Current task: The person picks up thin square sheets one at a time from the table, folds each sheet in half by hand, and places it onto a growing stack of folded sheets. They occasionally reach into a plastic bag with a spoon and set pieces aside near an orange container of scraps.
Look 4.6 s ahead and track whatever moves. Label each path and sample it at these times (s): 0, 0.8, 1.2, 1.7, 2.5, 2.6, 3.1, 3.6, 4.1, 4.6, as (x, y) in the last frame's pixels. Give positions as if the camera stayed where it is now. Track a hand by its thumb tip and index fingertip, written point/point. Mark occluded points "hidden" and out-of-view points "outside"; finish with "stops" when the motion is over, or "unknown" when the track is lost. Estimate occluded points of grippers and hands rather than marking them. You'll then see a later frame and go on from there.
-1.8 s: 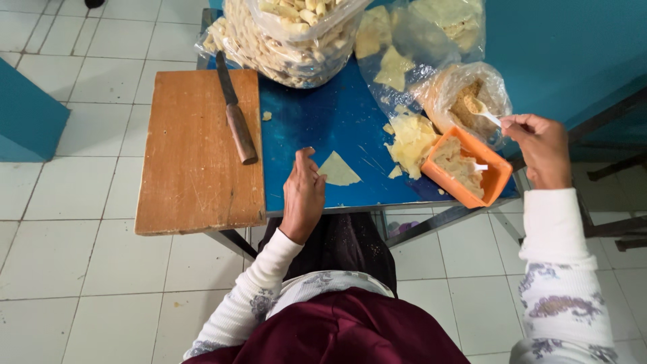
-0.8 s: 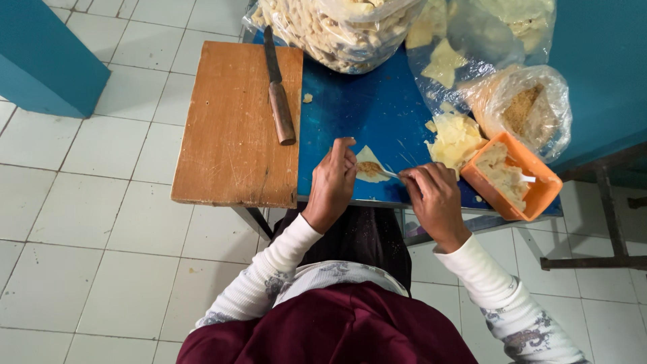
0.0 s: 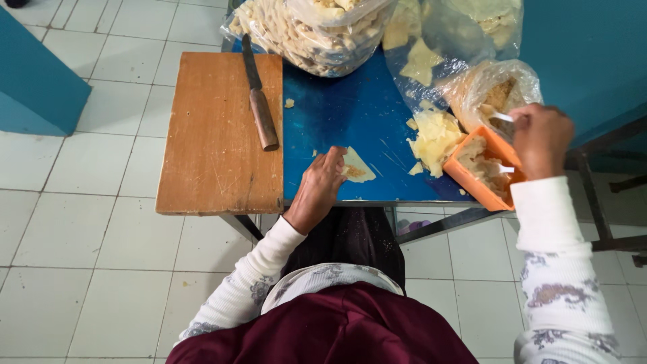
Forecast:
white plastic spoon: (498, 115) (501, 130) stops
thin pastry sheet with filling: (356, 168) (355, 168) (353, 165) (354, 162) (353, 166) (353, 166) (352, 163) (350, 145) hidden hidden
left hand: (346, 177)/(345, 154) (351, 182)/(347, 155) (354, 184)/(348, 161) (341, 160)/(345, 158) (350, 167)/(348, 163) (350, 164)/(348, 162) (345, 164)/(345, 159) (341, 164)/(337, 150) (338, 159)/(330, 161) (345, 158)/(339, 164)
right hand: (520, 113)/(516, 113) (372, 174)/(372, 166) (362, 177)/(361, 169) (360, 160)/(361, 156) (359, 169)/(362, 162) (359, 166)/(362, 160) (359, 166)/(359, 161) (375, 152)/(352, 128) (434, 63)/(442, 58) (510, 7)/(500, 6)

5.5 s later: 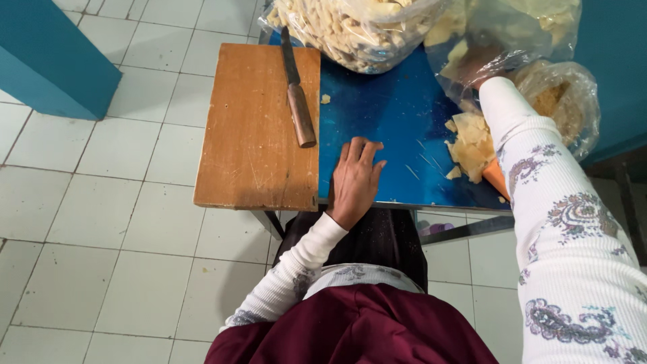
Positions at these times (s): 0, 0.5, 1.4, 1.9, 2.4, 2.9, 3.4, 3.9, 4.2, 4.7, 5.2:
fan-shaped stack of pastry sheets: (455, 61) (430, 95) (382, 160) (358, 154) (374, 172) (391, 165) (388, 151) (382, 167) (374, 164) (366, 164) (375, 158)
small yellow pastry wedge: hidden hidden (411, 160) (393, 161) (421, 109) (453, 47) stops
thin translucent pastry sheet: hidden hidden hidden hidden hidden hidden hidden (394, 167) (400, 148) (390, 133) (395, 138)
left hand: (382, 163)/(379, 145) (377, 161)/(373, 145) (377, 160)/(393, 149) (345, 158)/(359, 142) (364, 164)/(376, 161) (387, 160)/(372, 143) (379, 157)/(378, 152) (372, 159)/(375, 164) (354, 157)/(359, 161) (353, 161)/(357, 164) (372, 165)/(374, 165)
right hand: (445, 58)/(460, 53) (447, 59)/(456, 54) (426, 157)/(413, 142) (400, 157)/(404, 129) (511, 65)/(504, 41) (401, 158)/(398, 154) (388, 164)/(393, 154) (400, 157)/(396, 157) (416, 135)/(411, 134) (394, 144)/(391, 134) (385, 168)/(387, 166)

